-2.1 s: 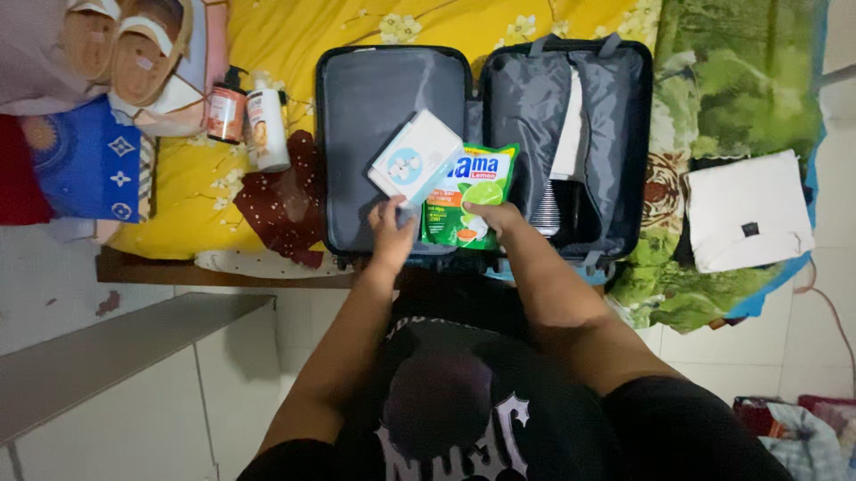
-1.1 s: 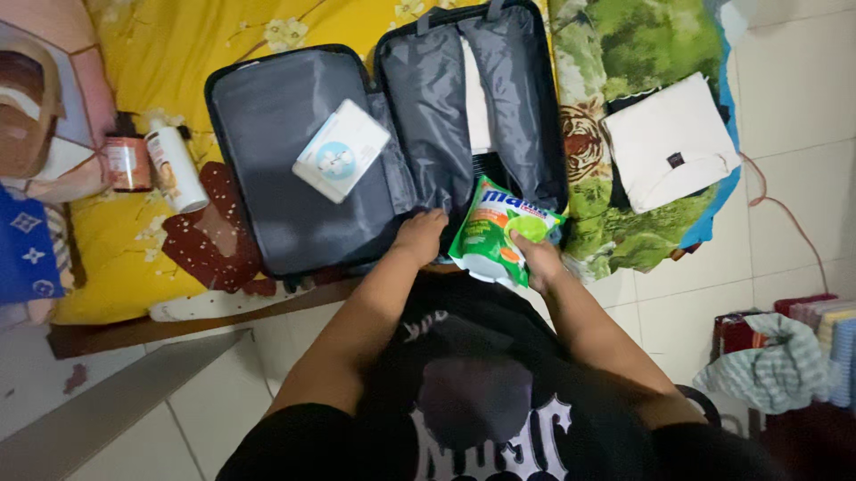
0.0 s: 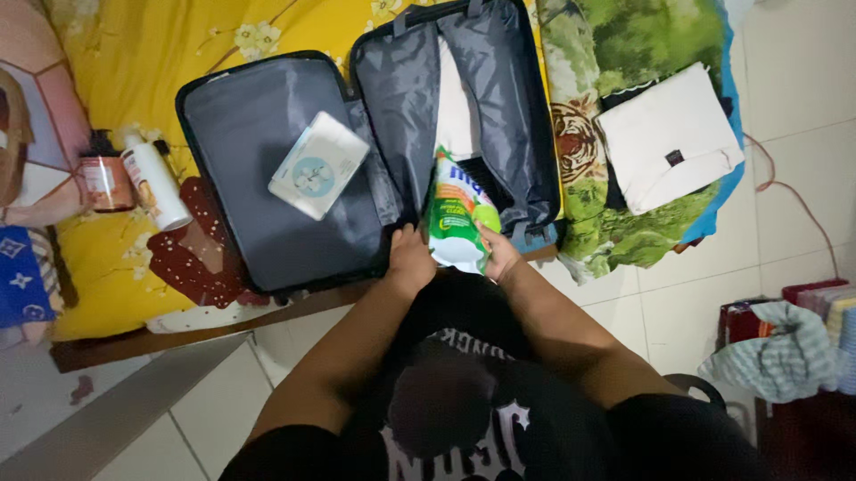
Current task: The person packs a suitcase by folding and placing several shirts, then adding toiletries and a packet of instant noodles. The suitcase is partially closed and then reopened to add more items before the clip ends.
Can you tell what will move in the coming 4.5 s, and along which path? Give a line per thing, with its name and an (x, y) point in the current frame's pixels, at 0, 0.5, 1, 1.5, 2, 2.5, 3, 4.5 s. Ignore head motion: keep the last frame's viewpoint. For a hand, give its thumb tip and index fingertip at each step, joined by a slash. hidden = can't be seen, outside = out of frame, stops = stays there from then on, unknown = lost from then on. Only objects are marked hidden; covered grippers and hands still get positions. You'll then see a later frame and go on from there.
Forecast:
green Mama Lemon soap pouch: (459, 214) (473, 198) (469, 185) (482, 185) (475, 181) (475, 185) (466, 183) (456, 186)
left hand: (435, 251)/(434, 236) (431, 242)/(438, 226) (443, 243)/(447, 235) (446, 242)/(454, 230) (463, 239)/(469, 234) (447, 253)/(455, 243) (463, 246)/(468, 238) (320, 196)/(305, 191)
right hand: (477, 223)/(459, 224) (495, 199)/(481, 194) (499, 183)/(482, 174) (505, 184)/(493, 178) (459, 221)/(460, 217) (448, 200)/(452, 195) (431, 214)/(424, 196) (450, 248)/(457, 227)

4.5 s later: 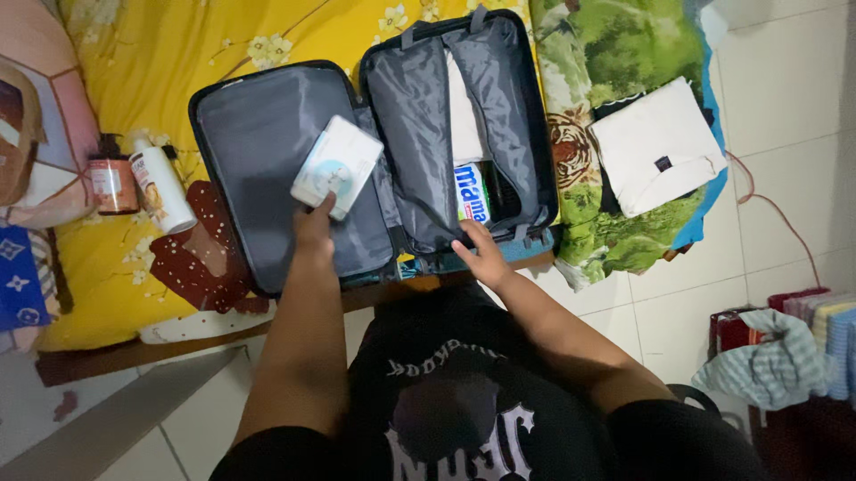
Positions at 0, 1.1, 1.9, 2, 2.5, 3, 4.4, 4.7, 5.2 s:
white box with blue round label: (337, 167) (474, 203) (481, 193) (481, 193) (492, 200) (481, 188) (501, 190) stops
left hand: (331, 192)/(316, 188) (475, 207)/(442, 211) (495, 220)/(470, 211) (498, 226)/(474, 210) (494, 239)/(465, 184) (487, 220)/(477, 186) (410, 255)/(420, 227) (295, 230)/(283, 219) (211, 221)/(179, 221)
right hand: (456, 244)/(462, 224) (512, 234)/(511, 208) (520, 237)/(510, 231) (518, 237)/(508, 231) (522, 244)/(510, 239) (520, 247)/(507, 243) (465, 257)/(455, 223) (427, 253)/(451, 214) (397, 248)/(432, 207)

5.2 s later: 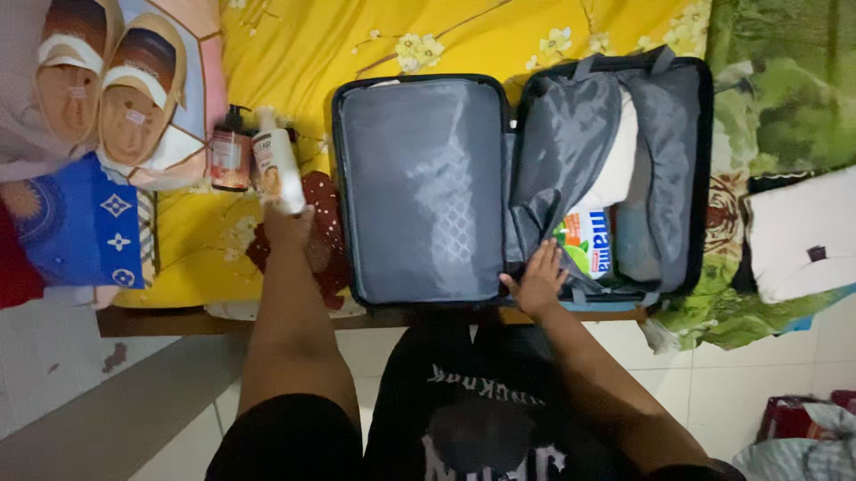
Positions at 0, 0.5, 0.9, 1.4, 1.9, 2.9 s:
white Clear shampoo bottle: (277, 166) (273, 157) (496, 234) (501, 245) (486, 235) (478, 231)
toothpaste tube and toothbrush: hidden (261, 176) (261, 176) (261, 176) (246, 154) (367, 196)
left hand: (312, 207)/(277, 199) (305, 196)/(289, 201) (498, 295)/(467, 259) (314, 224)/(299, 222) (295, 181)/(278, 181) (404, 261)/(401, 244)
right hand: (499, 275)/(547, 241) (500, 265)/(548, 233) (485, 248)/(518, 209) (489, 257)/(518, 222) (486, 258)/(521, 218) (420, 234)/(410, 216)

